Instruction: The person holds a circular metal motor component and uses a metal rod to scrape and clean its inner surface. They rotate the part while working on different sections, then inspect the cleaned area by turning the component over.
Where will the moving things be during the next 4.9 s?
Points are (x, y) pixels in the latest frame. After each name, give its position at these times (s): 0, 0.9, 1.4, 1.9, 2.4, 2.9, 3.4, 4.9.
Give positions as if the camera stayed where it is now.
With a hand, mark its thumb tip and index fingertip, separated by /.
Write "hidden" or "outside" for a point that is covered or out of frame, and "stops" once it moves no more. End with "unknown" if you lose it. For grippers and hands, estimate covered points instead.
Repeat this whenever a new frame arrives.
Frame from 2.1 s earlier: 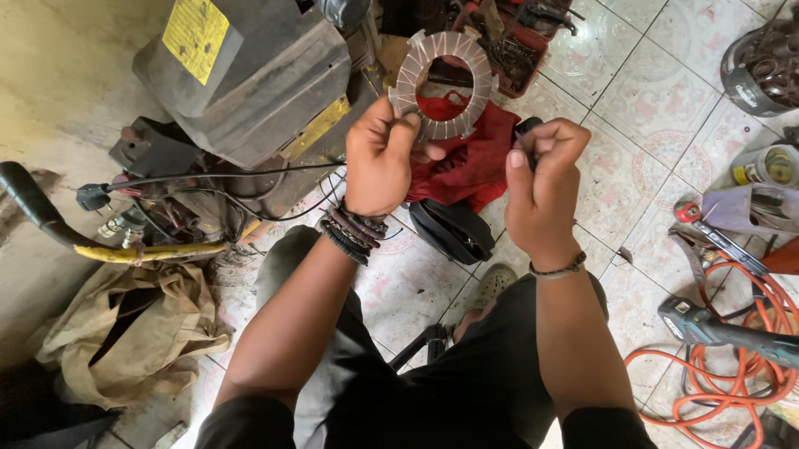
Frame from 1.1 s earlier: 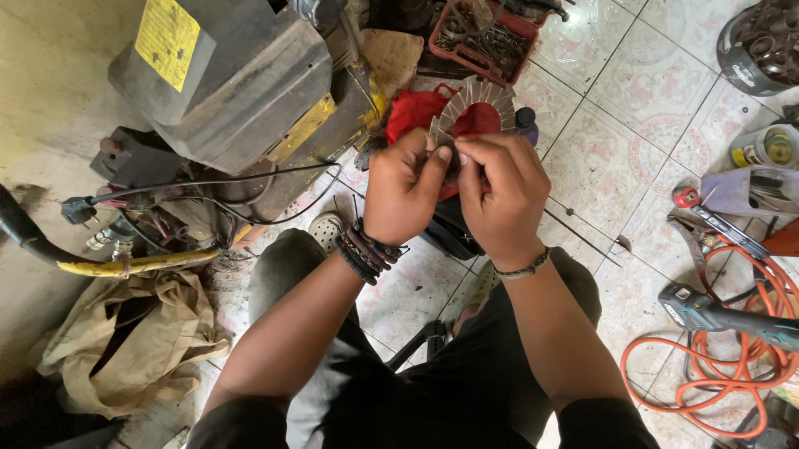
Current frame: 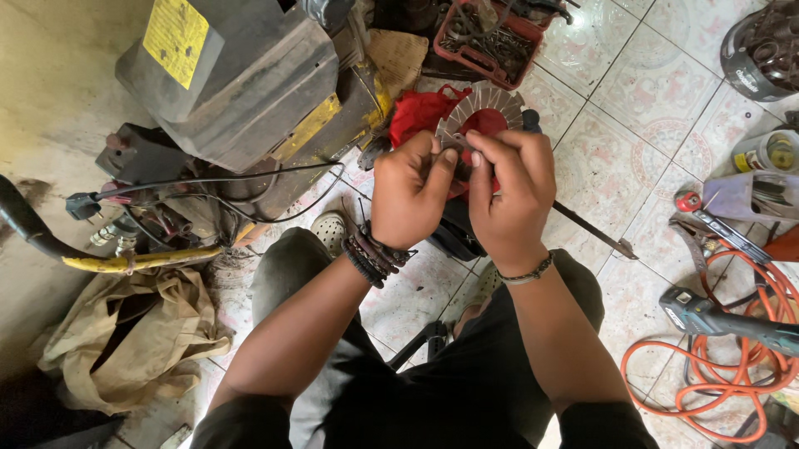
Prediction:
grooved metal clutch plate ring: (481, 128) (476, 127) (481, 133) (477, 129) (474, 127) (461, 114) (414, 108) (429, 165)
thin hacksaw blade: (544, 198) (501, 191) (509, 198) (503, 197) (507, 197) (523, 193) (501, 190) (475, 201)
left hand: (449, 154)/(444, 171) (445, 154)/(443, 171) (450, 156)/(447, 174) (442, 152)/(445, 172) (442, 153)/(443, 168) (424, 132)/(429, 147) (385, 86)/(400, 96) (424, 146)/(441, 127)
right hand: (482, 148)/(468, 135) (466, 149)/(453, 140) (467, 146)/(453, 138) (466, 149)/(452, 137) (466, 147)/(451, 137) (477, 140)/(462, 130) (518, 121)/(521, 108) (458, 133)/(455, 127)

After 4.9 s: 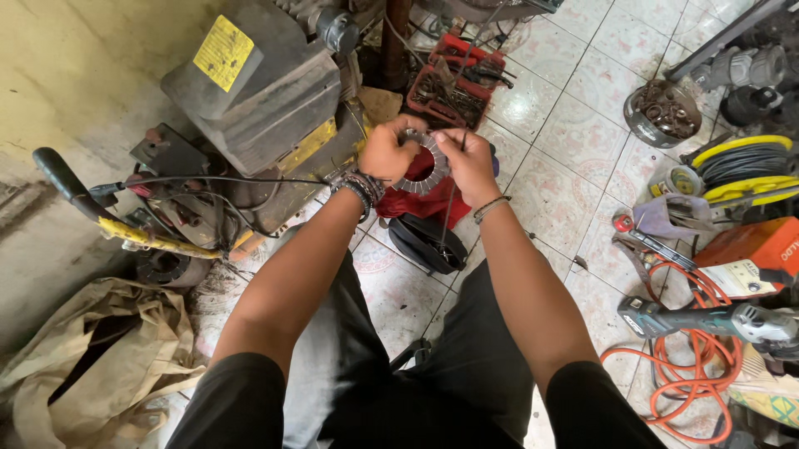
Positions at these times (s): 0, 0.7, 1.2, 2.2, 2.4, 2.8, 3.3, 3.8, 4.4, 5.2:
grooved metal clutch plate ring: (416, 161) (404, 153) (411, 166) (404, 168) stops
thin hacksaw blade: (453, 191) (487, 176) (501, 191) (506, 180) (503, 178) (499, 181) stops
left hand: (412, 144)/(425, 128) (389, 135)/(395, 139) (400, 143)/(408, 153) (393, 141)/(398, 154) (390, 141)/(396, 154) (385, 142)/(389, 157) stops
right hand: (437, 135)/(434, 133) (451, 154)/(456, 150) (446, 165)/(446, 163) (438, 164)/(441, 162) (435, 163)/(439, 161) (434, 163)/(439, 164) (429, 166)/(436, 165) stops

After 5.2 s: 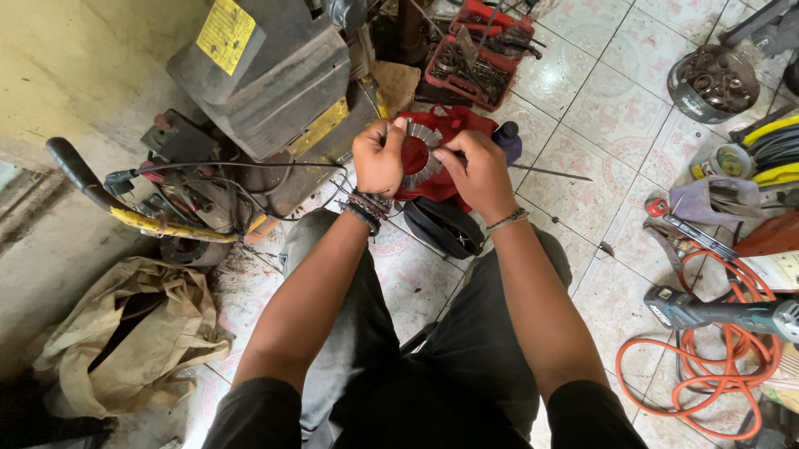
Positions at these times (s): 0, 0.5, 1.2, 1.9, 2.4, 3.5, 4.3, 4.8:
grooved metal clutch plate ring: (412, 155) (412, 155) (407, 153) (410, 155) (397, 149) (422, 110) (436, 126) (392, 96)
thin hacksaw blade: (512, 165) (511, 165) (514, 167) (513, 164) (505, 175) (445, 183) (475, 139) (467, 125)
left hand: (399, 122)/(402, 146) (400, 123)/(401, 146) (394, 121)/(398, 144) (398, 122)/(399, 146) (380, 116)/(387, 136) (430, 142)/(432, 145) (437, 158)/(438, 158) (406, 122)/(411, 122)
right hand: (437, 150)/(447, 150) (436, 152)/(448, 150) (441, 150)/(450, 152) (436, 153)/(448, 152) (467, 134)/(463, 145) (454, 125)/(440, 134) (510, 113)/(474, 97) (485, 114)/(461, 110)

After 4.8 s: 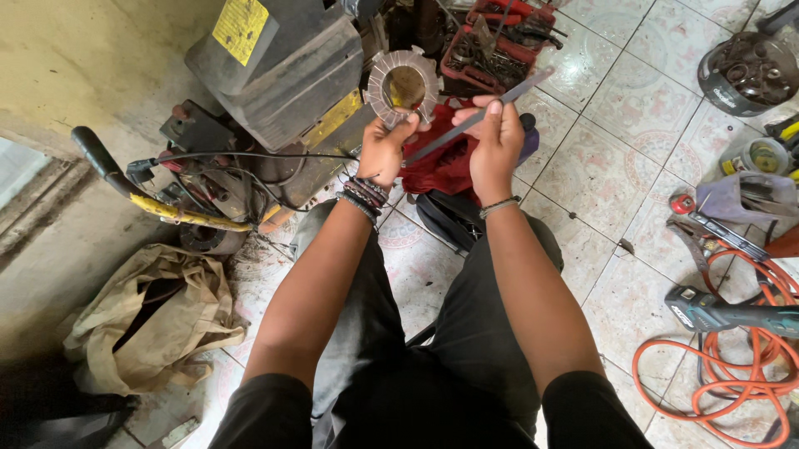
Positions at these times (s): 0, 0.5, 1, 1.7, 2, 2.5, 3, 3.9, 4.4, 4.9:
grooved metal clutch plate ring: (403, 87) (407, 88) (408, 90) (409, 91) (410, 92) (409, 91) (422, 98) (398, 86) stops
thin hacksaw blade: (478, 117) (494, 155) (487, 148) (485, 148) (486, 149) (484, 148) (484, 146) (483, 151) stops
left hand: (417, 114)/(422, 114) (422, 118)/(429, 112) (421, 122)/(425, 118) (421, 123)/(425, 121) (425, 123)/(430, 123) (422, 122)/(426, 123) (436, 131)/(440, 133) (412, 115)/(418, 113) (415, 116)/(419, 114) (419, 118)/(424, 117)
right hand: (497, 105)/(473, 101) (466, 122)/(459, 121) (459, 123)/(451, 121) (459, 125)/(451, 126) stops

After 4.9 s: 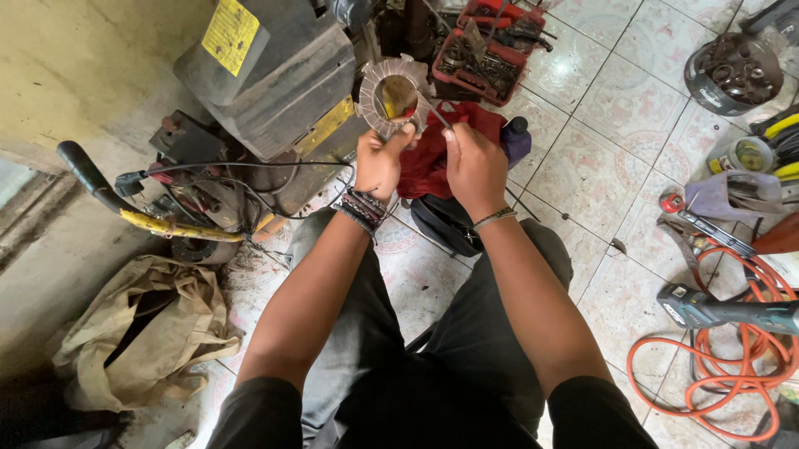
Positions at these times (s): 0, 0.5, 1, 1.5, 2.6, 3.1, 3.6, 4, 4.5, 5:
grooved metal clutch plate ring: (395, 97) (389, 94) (414, 107) (415, 107) (423, 132) (400, 117) (403, 117) (399, 112) (416, 127) (397, 116)
thin hacksaw blade: (481, 161) (479, 158) (475, 152) (475, 155) (471, 153) (469, 158) (460, 157) stops
left hand: (413, 127)/(418, 126) (404, 123)/(410, 120) (425, 136)/(431, 138) (426, 138)/(431, 142) (441, 156)/(444, 141) (420, 136)/(421, 124) (422, 136)/(422, 126) (420, 132)/(421, 124) (436, 144)/(435, 134) (419, 132)/(420, 124)
right hand: (448, 133)/(449, 136) (448, 136)/(447, 140) (447, 131)/(450, 137) (448, 131)/(450, 137) (458, 128)/(444, 133) (460, 131)/(432, 149) (455, 134)/(436, 158) (451, 133)/(438, 160) (447, 132)/(448, 159) (445, 135)/(449, 153)

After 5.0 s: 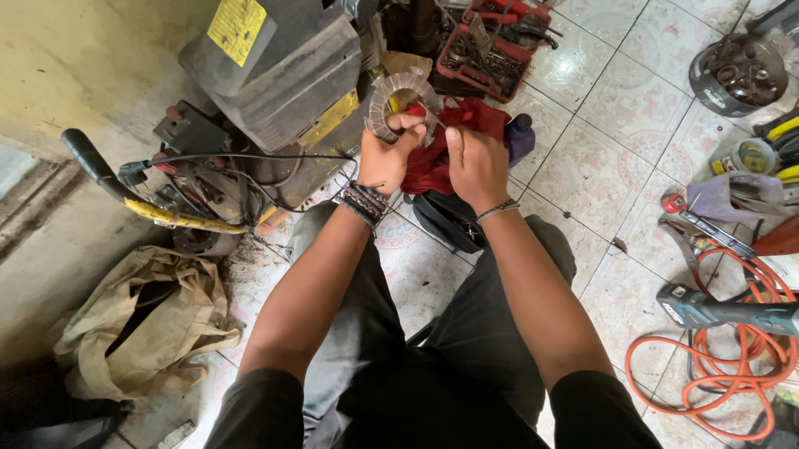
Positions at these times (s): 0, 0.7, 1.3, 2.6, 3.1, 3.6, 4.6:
grooved metal clutch plate ring: (403, 110) (408, 112) (399, 108) (401, 109) (415, 117) (405, 109) (381, 102)
left hand: (425, 127)/(426, 119) (430, 128)/(431, 119) (420, 123)/(420, 114) (423, 128)/(424, 120) (434, 134)/(436, 124) (426, 128)/(428, 118) (401, 116)/(404, 108)

